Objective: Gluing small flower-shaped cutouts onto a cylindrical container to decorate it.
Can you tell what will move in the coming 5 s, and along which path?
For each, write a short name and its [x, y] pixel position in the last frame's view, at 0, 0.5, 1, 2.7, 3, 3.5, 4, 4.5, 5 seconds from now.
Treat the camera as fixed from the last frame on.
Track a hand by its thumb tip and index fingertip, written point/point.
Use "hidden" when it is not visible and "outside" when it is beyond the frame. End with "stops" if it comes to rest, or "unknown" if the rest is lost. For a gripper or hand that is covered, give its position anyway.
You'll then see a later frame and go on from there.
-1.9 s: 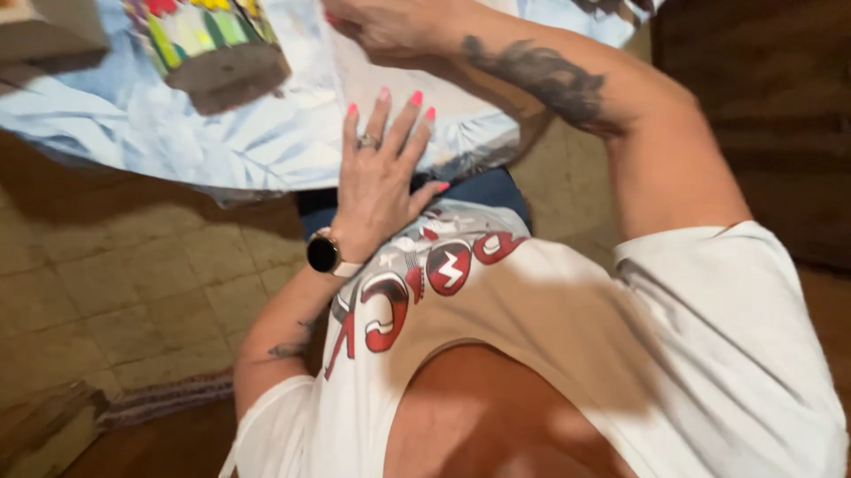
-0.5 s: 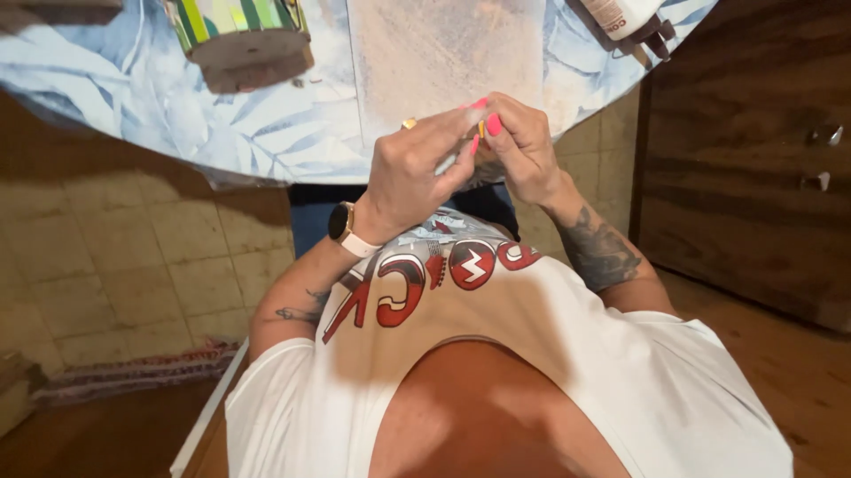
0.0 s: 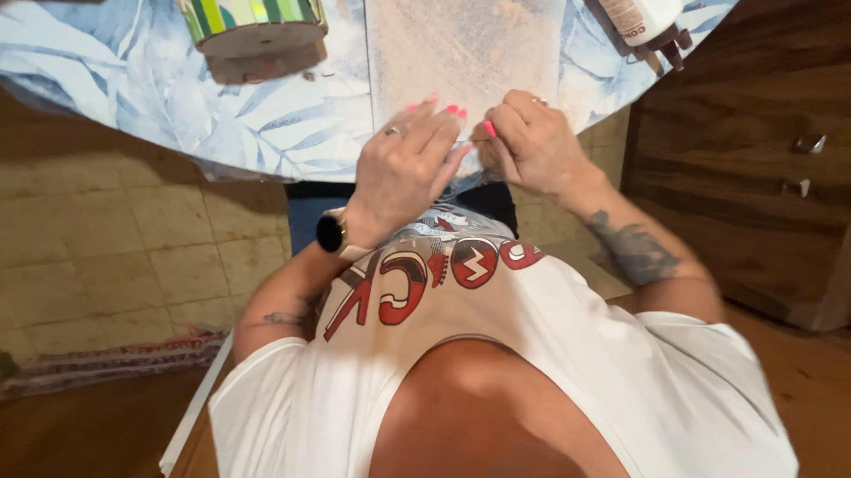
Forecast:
small yellow petal tile: [499, 127] [497, 119] [496, 111] hidden hidden hidden [473, 126] stops
left hand: [469, 145]/[460, 125] [449, 198]/[442, 133] [474, 144]/[477, 100] [451, 189]/[435, 135] [456, 179]/[436, 130] [458, 139]/[475, 104] [470, 137]/[477, 108] [474, 154]/[468, 130] [447, 185]/[448, 135]
right hand: [485, 130]/[498, 133] [446, 104]/[455, 93] [510, 119]/[515, 122] unknown

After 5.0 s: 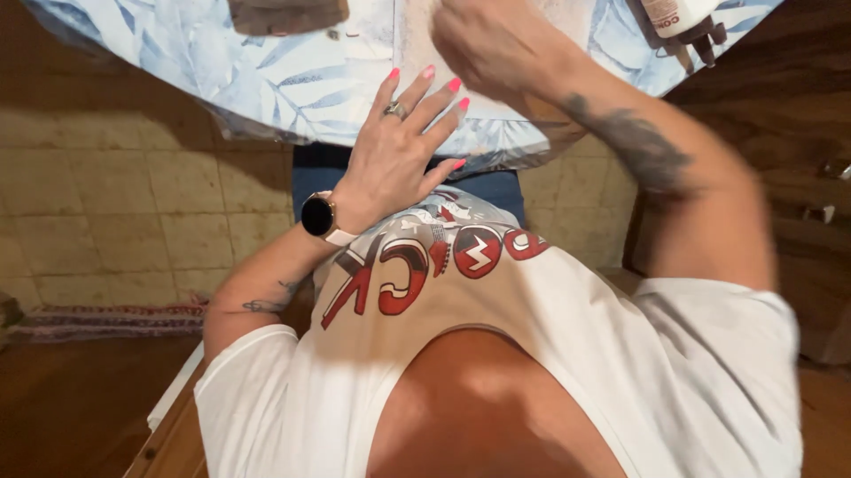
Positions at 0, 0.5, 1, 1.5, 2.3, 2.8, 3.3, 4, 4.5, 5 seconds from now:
small yellow petal tile: [491, 95] [493, 96] [480, 109] hidden hidden hidden [498, 87] [491, 91] stops
left hand: [456, 163]/[462, 111] [475, 116]/[487, 77] [473, 119]/[476, 98] [477, 146]/[470, 105] [460, 173]/[455, 112] [487, 132]/[486, 77] [489, 113]/[502, 62] [481, 106]/[490, 76] [482, 107]/[492, 76] [486, 111]/[494, 80]
right hand: [453, 67]/[471, 64] [507, 100]/[503, 117] [493, 101]/[487, 119] [508, 96]/[526, 104] [438, 47]/[462, 53] [537, 83]/[538, 106] [514, 81]/[495, 105] [510, 101]/[491, 112] [491, 105]/[491, 106] [491, 102]/[493, 111]

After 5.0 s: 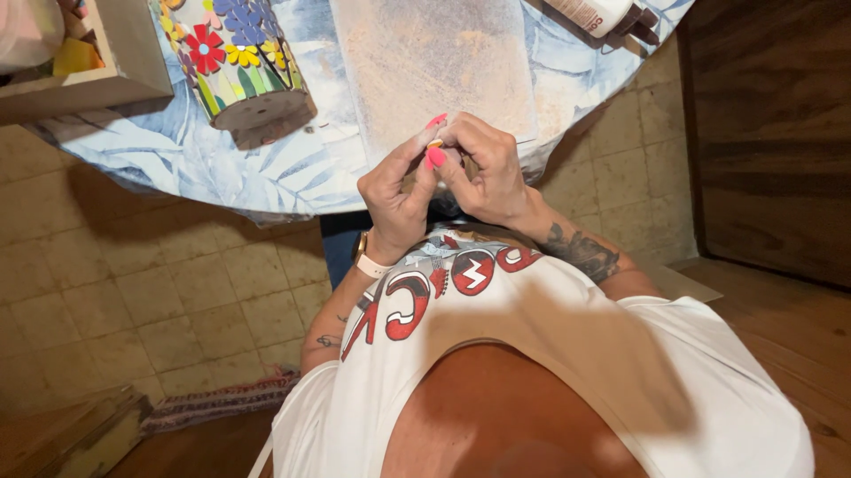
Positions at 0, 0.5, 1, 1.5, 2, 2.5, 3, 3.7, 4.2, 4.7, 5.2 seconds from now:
small yellow petal tile: [435, 143] [451, 149] hidden hidden hidden hidden [434, 168] [437, 163] hidden hidden hidden
white glue bottle with brown nozzle: [594, 9] [594, 9] [594, 9] [594, 9] [594, 9] [594, 9] [594, 9] [594, 9] [594, 9] [594, 9] outside
left hand: [436, 156]/[436, 130] [448, 167]/[445, 134] [442, 161]/[440, 147] [425, 202]/[399, 177] [414, 201]/[389, 176] [415, 201]/[387, 176] [421, 185]/[420, 173] [428, 177]/[429, 168] [434, 159]/[433, 141] [438, 177]/[440, 170] [422, 159]/[412, 159]
right hand: [432, 149]/[441, 155] [455, 144]/[460, 157] [449, 144]/[461, 169] [420, 151]/[436, 150] [475, 140]/[480, 141] [491, 141]/[499, 130] [438, 159]/[455, 177] [442, 161]/[446, 159] [448, 163]/[441, 152] [466, 181]/[475, 174] [560, 22]/outside

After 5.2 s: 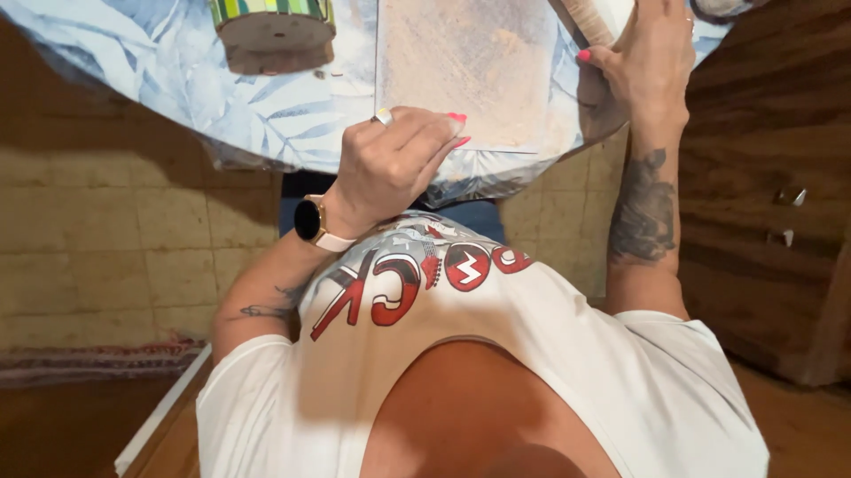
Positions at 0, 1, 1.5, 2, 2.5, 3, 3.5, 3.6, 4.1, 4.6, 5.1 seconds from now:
small yellow petal tile: hidden [478, 142] [477, 144] [478, 147] [424, 126] [362, 33] outside outside outside outside outside
white glue bottle with brown nozzle: [601, 19] [708, 108] [711, 105] [708, 105] outside stops
cylindrical pot with flower mosaic: [274, 21] [274, 21] [274, 21] [274, 21] [274, 21] [274, 21] outside outside outside outside outside
left hand: [464, 134]/[451, 130] [474, 135]/[460, 141] [469, 134]/[460, 149] [474, 142]/[463, 145] [409, 128]/[419, 133] [252, 40]/[265, 63] outside outside outside outside outside
right hand: [586, 49]/outside [643, 145]/[692, 67] [638, 143]/[710, 71] [627, 144]/[745, 72] [578, 14]/outside [302, 61]/[301, 57] outside outside outside outside outside

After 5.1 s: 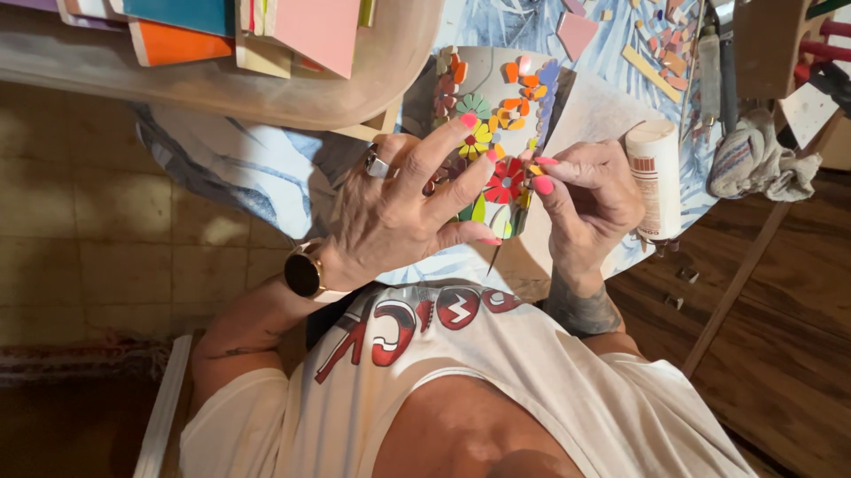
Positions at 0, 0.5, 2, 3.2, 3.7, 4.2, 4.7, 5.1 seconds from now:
small yellow petal tile: [535, 170] [530, 173] [517, 151] [525, 146] stops
right hand: [539, 173]/[548, 166] [536, 177]/[543, 172] [510, 156]/[527, 154] [518, 183]/[517, 165] [537, 173]/[532, 156] [528, 179]/[525, 161] stops

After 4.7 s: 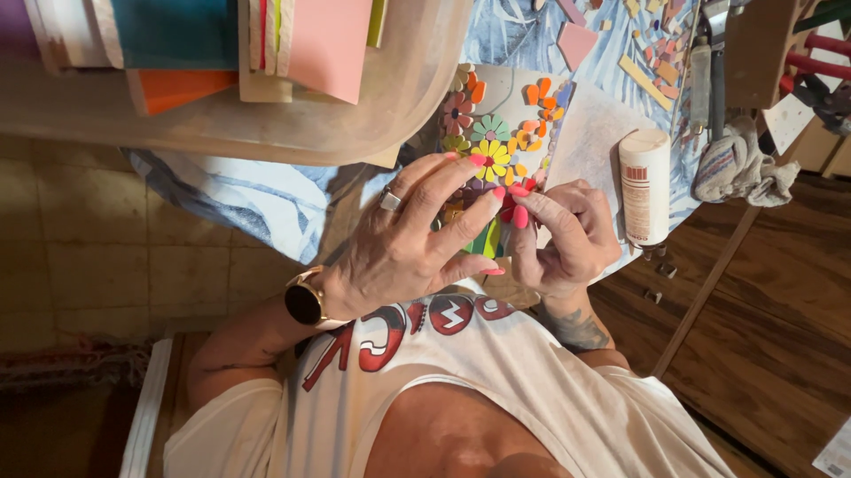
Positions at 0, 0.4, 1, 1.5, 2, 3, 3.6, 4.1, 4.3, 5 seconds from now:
right hand: [524, 208]/[522, 189] [523, 205]/[522, 186] [527, 199]/[521, 178] [523, 197]/[520, 179] [527, 181]/[534, 171] [539, 182]/[531, 169] [542, 187]/[532, 172] [544, 192]/[529, 172] [544, 188]/[532, 170] [545, 197]/[532, 178]

